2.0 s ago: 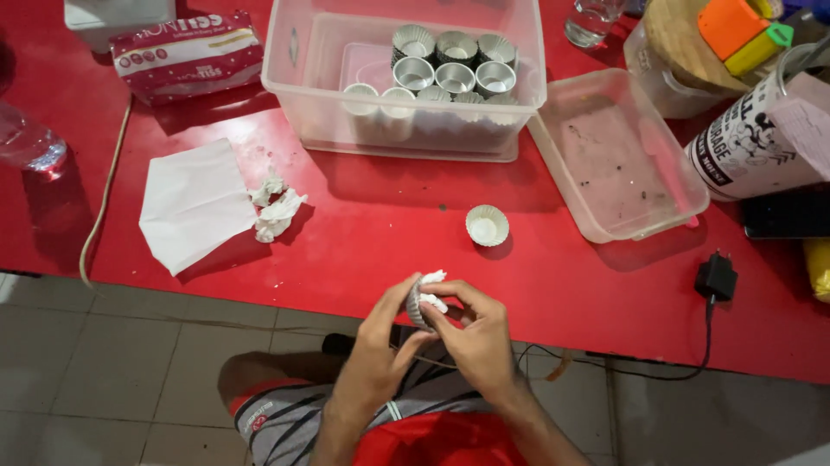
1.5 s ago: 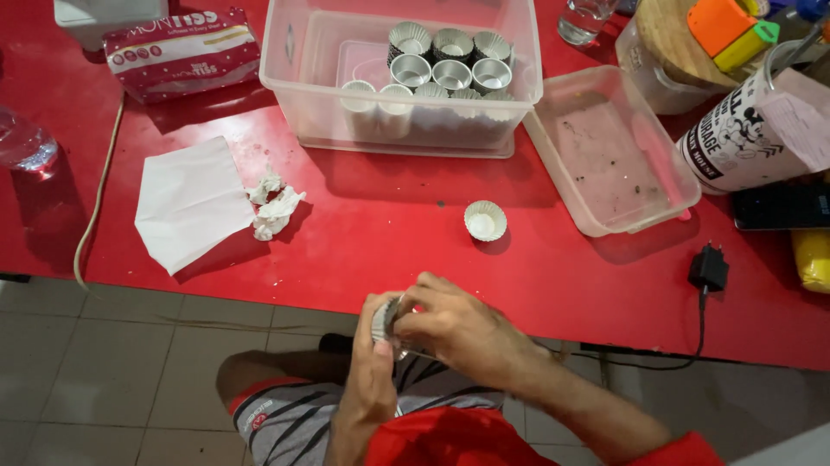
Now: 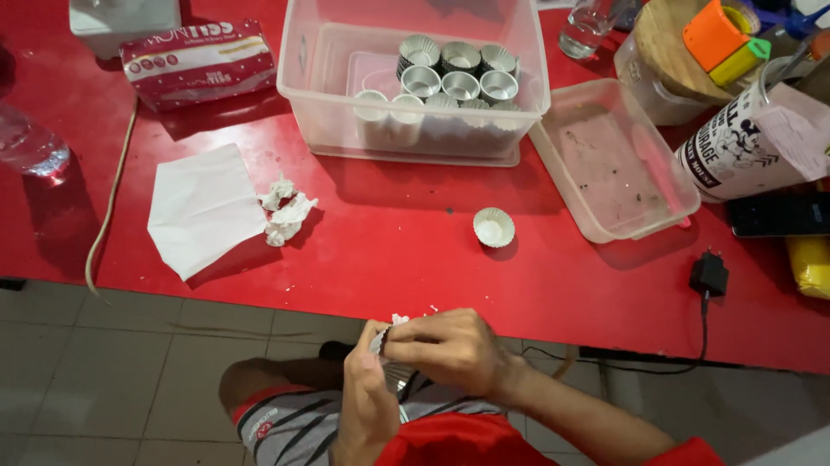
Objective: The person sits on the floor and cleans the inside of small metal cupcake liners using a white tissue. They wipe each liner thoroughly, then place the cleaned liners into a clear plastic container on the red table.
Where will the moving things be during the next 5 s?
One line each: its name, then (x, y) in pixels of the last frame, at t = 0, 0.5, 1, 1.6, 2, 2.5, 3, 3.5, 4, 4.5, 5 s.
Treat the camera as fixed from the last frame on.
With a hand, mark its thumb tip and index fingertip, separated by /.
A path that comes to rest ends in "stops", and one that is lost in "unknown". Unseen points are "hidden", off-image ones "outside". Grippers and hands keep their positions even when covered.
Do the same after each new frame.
fluted metal cupcake liner: (384, 347) (380, 342) (369, 336) (386, 351) (385, 350) (395, 346) (413, 351) (446, 349) (459, 360) (381, 434) outside
crumpled white tissue: (399, 321) (387, 342) (375, 361) (390, 367) (393, 364) (418, 369) (444, 374) (470, 379) (466, 389) (404, 452) outside
left hand: (367, 353)/(403, 355) (370, 349)/(393, 343) (350, 341)/(377, 337) (368, 351)/(401, 353) (381, 358)/(399, 351) (390, 351)/(402, 351) (404, 354)/(425, 360) (441, 358)/(450, 349) (453, 376)/(460, 357) (376, 457)/(389, 419) outside
right hand: (403, 342)/(388, 354) (390, 346)/(388, 347) (392, 362)/(371, 366) (387, 373)/(386, 365) (392, 357)/(390, 356) (406, 348)/(404, 346) (426, 354)/(418, 359) (457, 376)/(448, 371) (468, 391)/(462, 388) (405, 450)/(394, 453) outside

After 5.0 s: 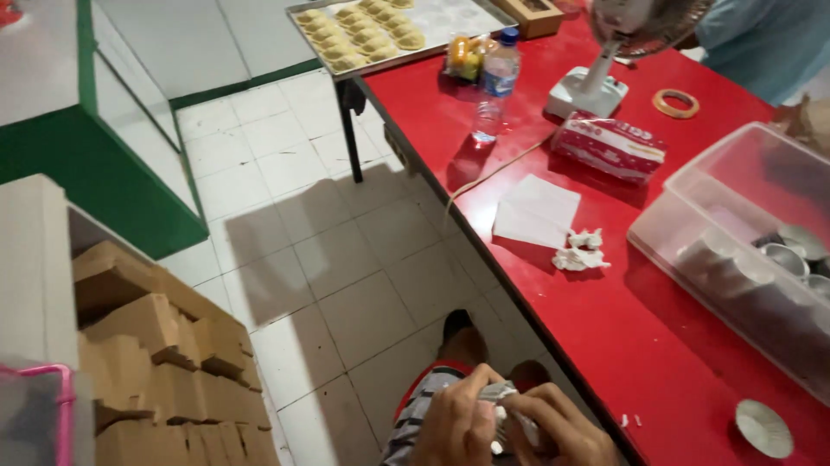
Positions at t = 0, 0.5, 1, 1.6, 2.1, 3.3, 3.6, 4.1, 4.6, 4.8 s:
fluted metal cupcake liner: (498, 396) (501, 424) (508, 452) (504, 392) (521, 379) (544, 376) (528, 363) (540, 373) (548, 390) (546, 390)
crumpled white tissue: (499, 417) (516, 430) (521, 453) (527, 416) (532, 409) (552, 369) (538, 386) (551, 389) (556, 381) (562, 392)
left hand: (495, 389)/(503, 411) (503, 424)/(512, 432) (507, 455)/(518, 461) (506, 381)/(511, 407) (520, 369)/(514, 398) (537, 358)/(547, 392) (523, 354)/(533, 377) (539, 364)/(542, 385) (545, 374)/(550, 408) (547, 380)/(554, 404)
right hand: (501, 420)/(498, 402) (514, 430)/(513, 419) (510, 465)/(514, 452) (508, 404)/(507, 400) (509, 400)/(508, 403) (548, 382)/(543, 378) (538, 406)/(537, 395) (557, 405)/(551, 390) (562, 394)/(555, 391) (568, 405)/(563, 395)

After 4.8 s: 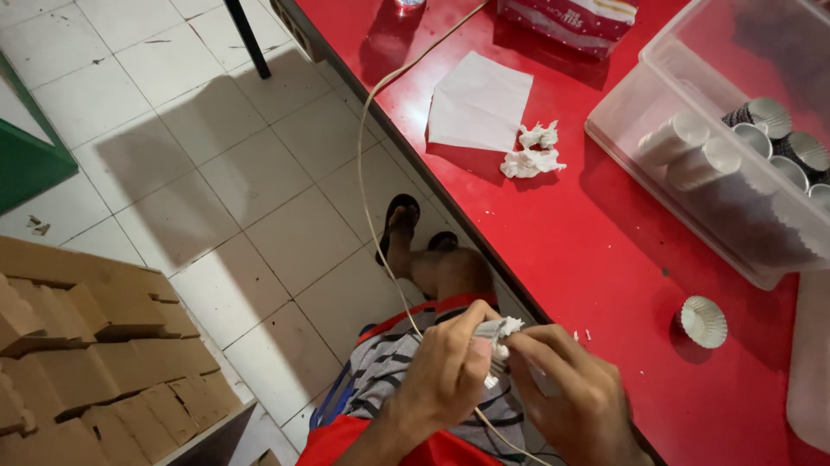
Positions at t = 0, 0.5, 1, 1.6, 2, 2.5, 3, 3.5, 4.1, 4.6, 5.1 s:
fluted metal cupcake liner: (489, 338) (486, 338) (497, 336) (507, 339) (512, 335) (522, 334) (617, 388) (650, 412) (602, 394) (605, 375) (566, 368)
crumpled white tissue: (507, 335) (503, 334) (511, 339) (520, 345) (522, 342) (529, 366) (599, 402) (691, 450) (656, 437) (627, 427) (587, 411)
left hand: (490, 335)/(498, 345) (487, 337)/(491, 344) (509, 337)/(501, 343) (520, 337)/(513, 348) (518, 336)/(516, 346) (528, 335)/(517, 339) (634, 400)/(615, 386) (671, 427)/(634, 423) (624, 416)/(596, 393) (616, 392)/(591, 376) (580, 381)/(553, 365)
right hand: (514, 348)/(508, 340) (493, 375)/(484, 365) (506, 352)/(501, 338) (514, 360)/(516, 357) (514, 356)/(523, 352) (524, 375)/(525, 374) (655, 407)/(659, 403) (678, 451)/(688, 455) (653, 416)/(662, 412) (622, 434)/(623, 428) (590, 409)/(594, 414)

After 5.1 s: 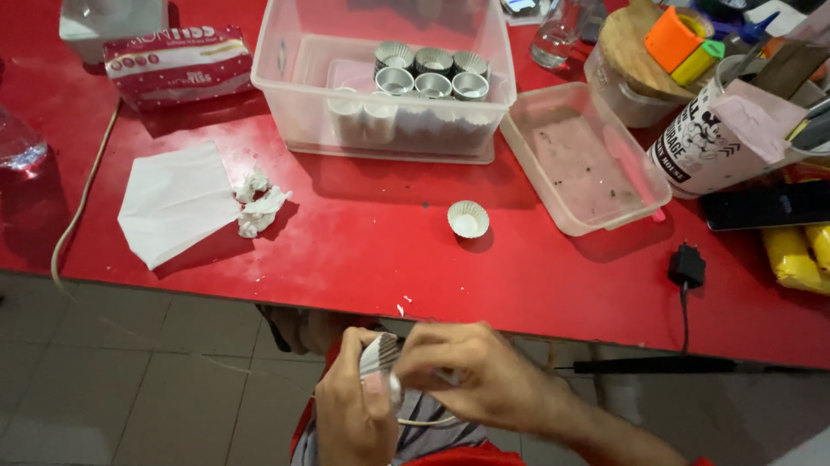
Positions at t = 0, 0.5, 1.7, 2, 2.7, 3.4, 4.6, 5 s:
fluted metal cupcake liner: (380, 359) (373, 366) (364, 370) (335, 366) (361, 368) (340, 364) (360, 373) (369, 370)
crumpled white tissue: (396, 387) hidden (367, 362) (361, 395) (384, 364) (354, 399) (364, 375) (375, 357)
left hand: (375, 370)/(386, 357) (378, 374)/(382, 356) (364, 375)/(378, 362) (306, 374)/(346, 356) (360, 382)/(376, 357) (331, 375)/(351, 353) (351, 380)/(370, 365) (368, 381)/(376, 351)
right hand: (399, 381)/(401, 385) (378, 364)/(378, 358) (365, 371)/(365, 365) (377, 391)/(370, 394) (364, 368)/(373, 372) (360, 394)/(359, 396) (374, 372)/(365, 374) (376, 366)/(375, 362)

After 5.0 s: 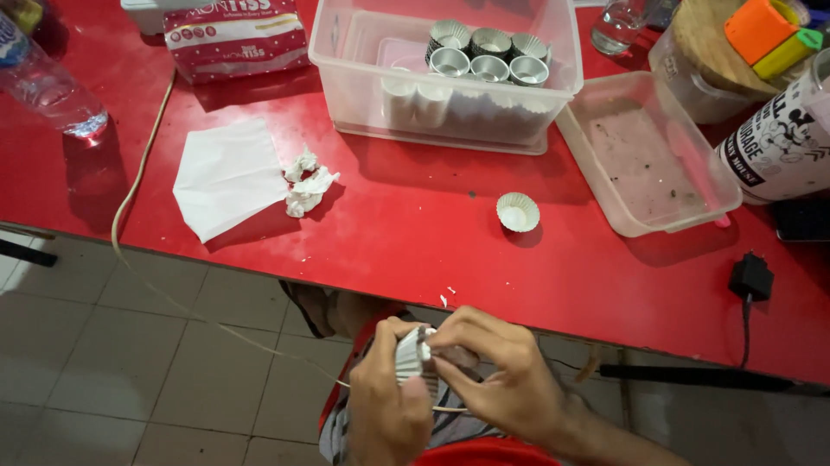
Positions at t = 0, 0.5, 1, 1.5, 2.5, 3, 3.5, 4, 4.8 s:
fluted metal cupcake liner: (415, 357) (412, 356) (399, 340) (364, 351) (318, 393) (331, 388) (312, 402) (300, 395) (303, 382)
crumpled white tissue: (427, 346) (420, 355) (413, 364) (395, 371) (360, 385) (360, 369) (364, 392) (353, 392) (391, 303)
left hand: (415, 369)/(422, 338) (419, 363)/(424, 341) (398, 348)/(405, 330) (358, 360)/(382, 343) (288, 404)/(343, 383) (315, 391)/(350, 375) (292, 420)/(334, 385) (279, 407)/(315, 375) (286, 432)/(301, 328)
right hand: (427, 355)/(428, 351) (418, 358)/(421, 359) (408, 375)/(407, 369) (388, 380)/(374, 363) (381, 373)/(362, 376) (372, 375)/(354, 367) (349, 409)/(352, 404) (366, 400)/(351, 404) (390, 312)/(382, 303)

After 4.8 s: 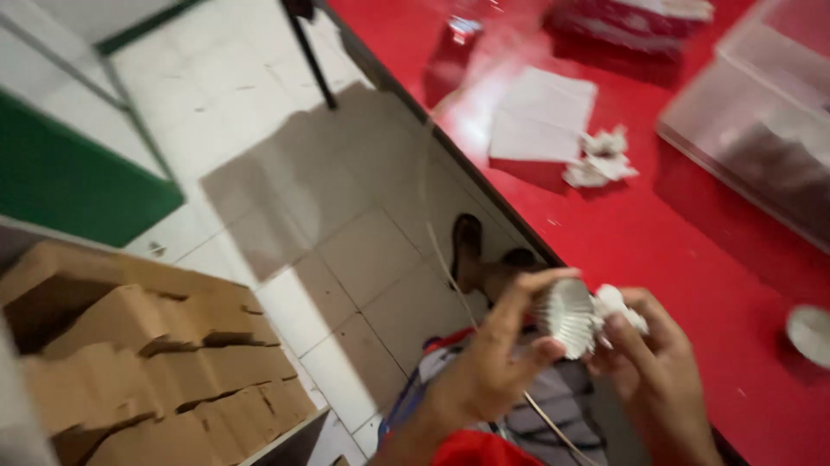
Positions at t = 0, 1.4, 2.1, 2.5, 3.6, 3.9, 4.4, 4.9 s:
fluted metal cupcake liner: (567, 317) (602, 339) (601, 342) (585, 358) (578, 330) (567, 332) (582, 359) (569, 333)
crumpled white tissue: (616, 312) (610, 375) (638, 332) (608, 331) (598, 363) (585, 377) (616, 328) (588, 371)
left hand: (556, 342)/(572, 275) (607, 377)/(589, 308) (600, 380)/(596, 304) (581, 404)/(575, 313) (572, 360)/(575, 306) (561, 344)/(568, 320) (567, 378)/(581, 322) (573, 345)/(568, 336)
right hand: (612, 319)/(603, 305) (614, 388)/(618, 377) (626, 332)/(623, 331) (605, 330)/(592, 316) (588, 369)/(595, 346) (566, 376)/(576, 367) (593, 320)/(601, 332) (573, 366)/(581, 364)

